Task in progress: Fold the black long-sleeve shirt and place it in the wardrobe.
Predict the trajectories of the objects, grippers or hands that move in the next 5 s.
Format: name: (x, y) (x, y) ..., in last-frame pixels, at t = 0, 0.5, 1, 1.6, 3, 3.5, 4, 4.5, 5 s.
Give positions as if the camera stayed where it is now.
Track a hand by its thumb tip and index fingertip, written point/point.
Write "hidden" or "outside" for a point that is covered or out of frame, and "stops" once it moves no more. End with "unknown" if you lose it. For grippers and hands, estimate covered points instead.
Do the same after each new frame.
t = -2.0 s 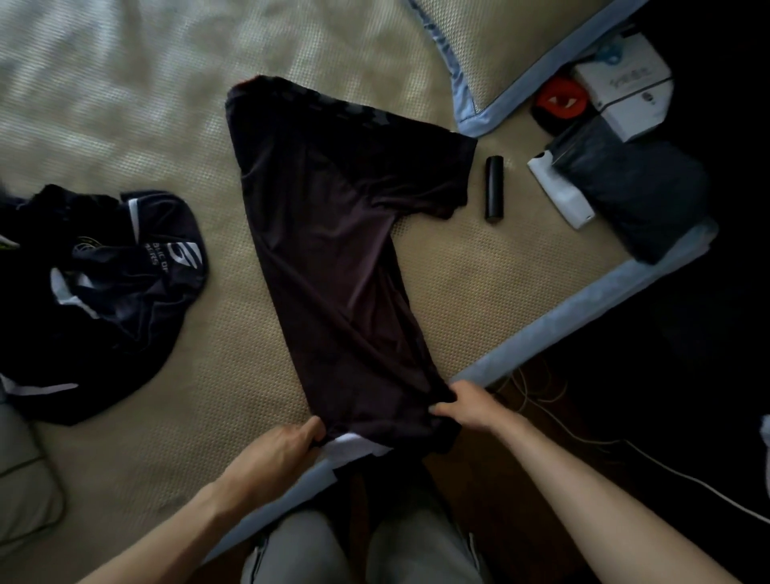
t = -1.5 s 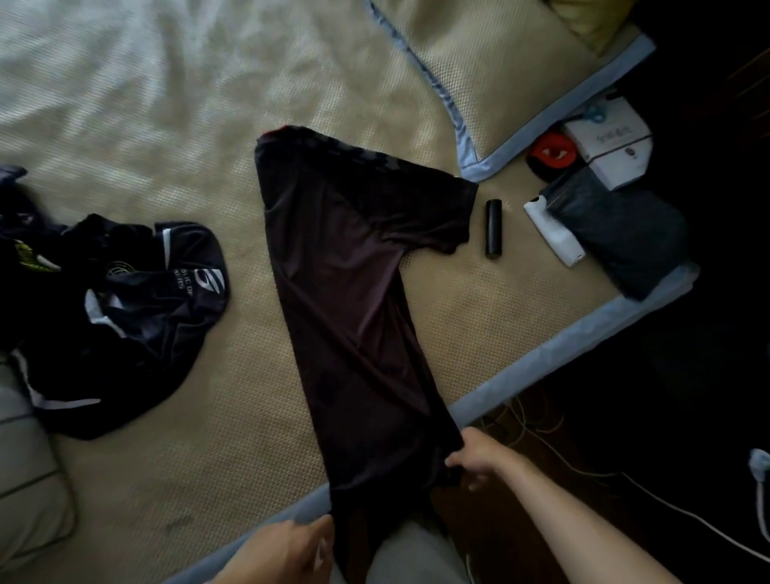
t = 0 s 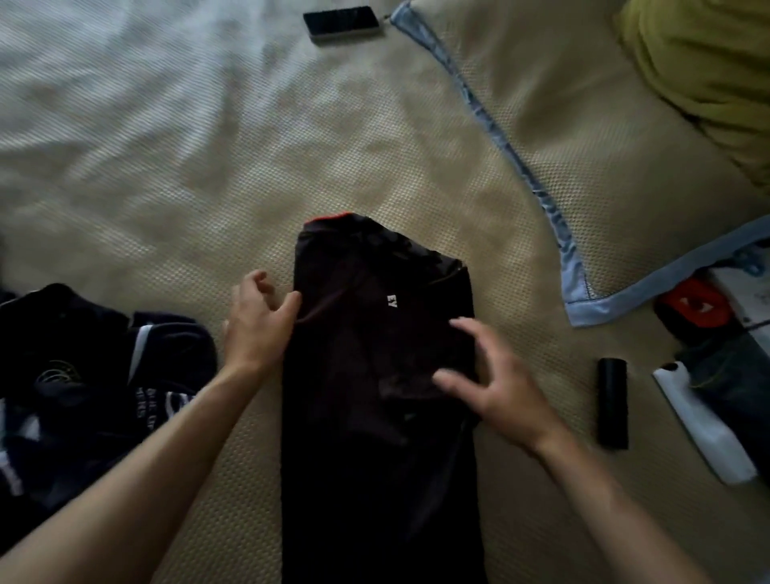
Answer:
dark maroon-black shirt with red collar trim: (379, 415) (366, 376) (379, 552) outside outside hidden hidden hidden hidden
left hand: (295, 294)/(267, 277) (316, 179)/(312, 161) outside (328, 485)/(334, 465) outside unknown
right hand: (433, 375)/(450, 320) (414, 258)/(424, 234) outside (433, 470)/(429, 452) outside unknown

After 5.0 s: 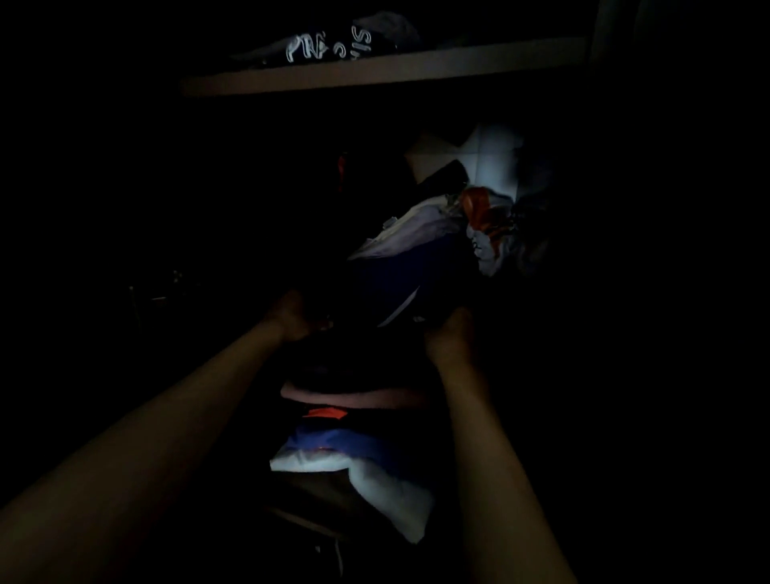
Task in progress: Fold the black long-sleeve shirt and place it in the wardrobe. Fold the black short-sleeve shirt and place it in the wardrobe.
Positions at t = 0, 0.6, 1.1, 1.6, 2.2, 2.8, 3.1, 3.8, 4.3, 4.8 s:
dark maroon-black shirt with red collar trim: (367, 349) (315, 385) hidden hidden hidden hidden hidden hidden hidden hidden
left hand: (331, 321)/(313, 304) (287, 404)/(281, 387) unknown
right hand: (432, 322)/(445, 310) (331, 410)/(327, 395) unknown

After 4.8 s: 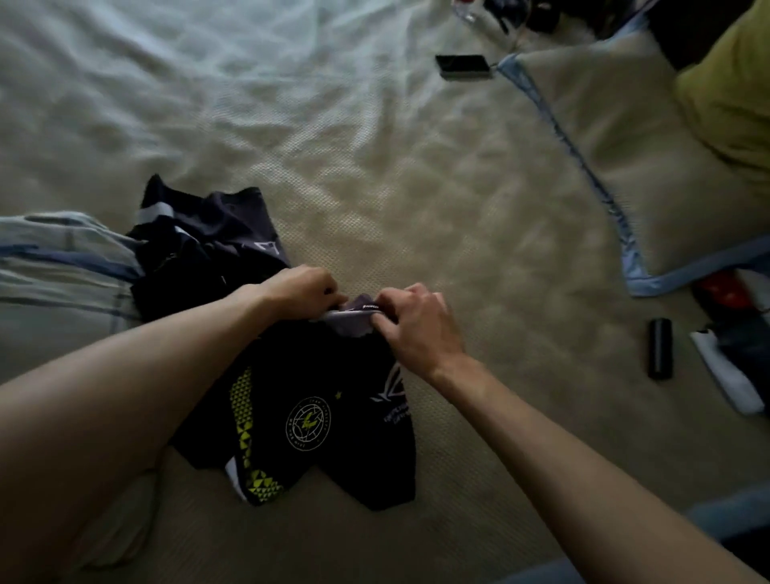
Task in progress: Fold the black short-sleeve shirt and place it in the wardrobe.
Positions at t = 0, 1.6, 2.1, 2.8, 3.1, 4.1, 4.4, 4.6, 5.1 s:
black jersey with yellow chevron and logos: (283, 367) hidden hidden hidden hidden outside (331, 381) (327, 340) (327, 327)

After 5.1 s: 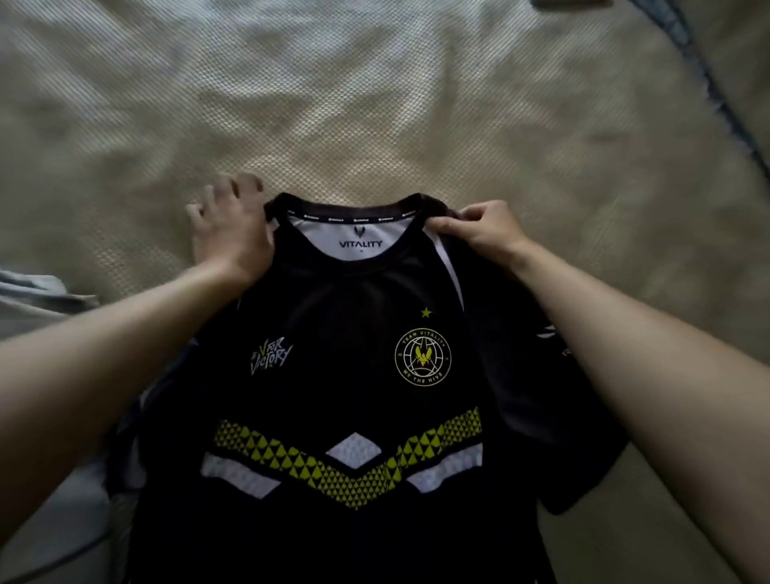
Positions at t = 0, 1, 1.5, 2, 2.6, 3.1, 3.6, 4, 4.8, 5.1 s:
black jersey with yellow chevron and logos: (349, 440) (364, 400) (352, 413) (357, 433) (347, 462) (340, 468) (394, 474) (435, 448) (466, 418) (465, 443)
left hand: (261, 223)/(252, 196) (471, 342)/(458, 291) (513, 366)/(507, 313) (243, 251)/(213, 227) (112, 316)/(108, 320) (10, 305)/(70, 295) (286, 323)/(325, 261) (388, 292)/(401, 254) (430, 205)/(419, 195) (445, 254)/(445, 215)
right hand: (426, 224)/(446, 237) (669, 340)/(659, 345) (648, 446)/(642, 432) (575, 323)/(600, 330) (150, 416)/(184, 390) outside/(29, 340) (468, 370)/(455, 347) (552, 421)/(576, 404) (707, 377)/(678, 378) (638, 424)/(675, 420)

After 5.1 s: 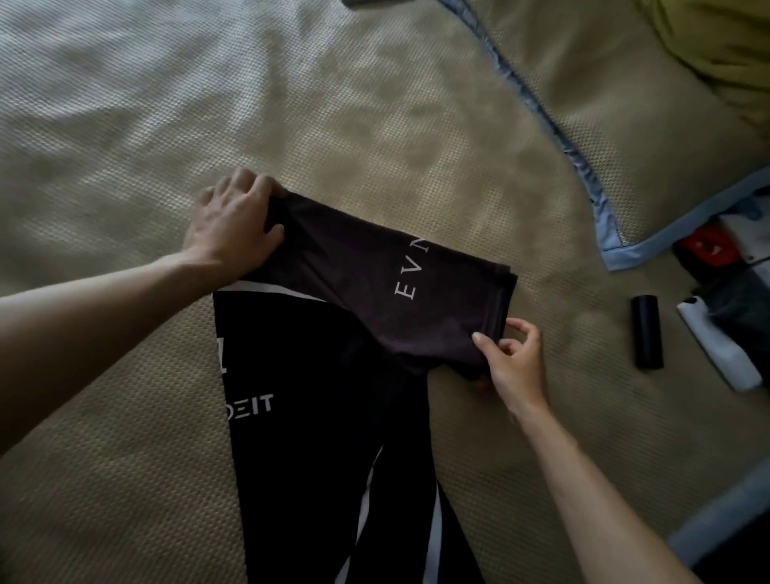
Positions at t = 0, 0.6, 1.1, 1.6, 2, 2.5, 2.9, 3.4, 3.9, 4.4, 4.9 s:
black jersey with yellow chevron and logos: (337, 385) (350, 461) (329, 565) (349, 556) (352, 514) (368, 480) (358, 387) (343, 386) (330, 375) (314, 413) (350, 495)
left hand: (282, 227)/(276, 192) (361, 571)/(322, 552) outside outside outside (364, 478)/(357, 407) (396, 290)/(377, 249) (253, 261)/(230, 231) (258, 217)/(255, 209) (223, 374)/(216, 368) (266, 431)/(265, 371)
right hand: (475, 333)/(504, 323) (431, 440)/(447, 451) outside outside outside (450, 458)/(446, 464) (459, 291)/(452, 290) (362, 379)/(340, 300) (356, 258)/(357, 256) (400, 296)/(394, 275) (385, 387)/(385, 336)

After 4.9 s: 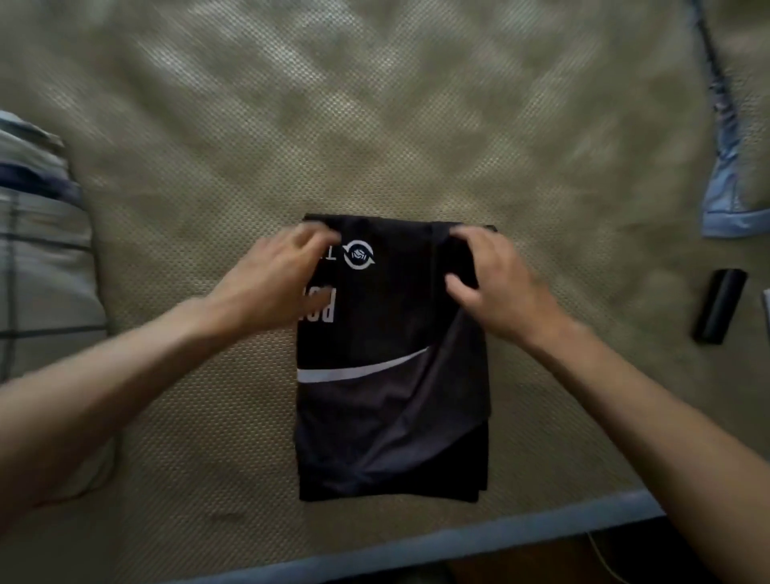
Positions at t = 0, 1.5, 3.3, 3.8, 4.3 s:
black jersey with yellow chevron and logos: (392, 359) (391, 446) hidden hidden hidden
left hand: (332, 288)/(339, 237) (344, 436)/(310, 409) unknown
right hand: (445, 279)/(456, 235) (447, 420)/(481, 410) unknown

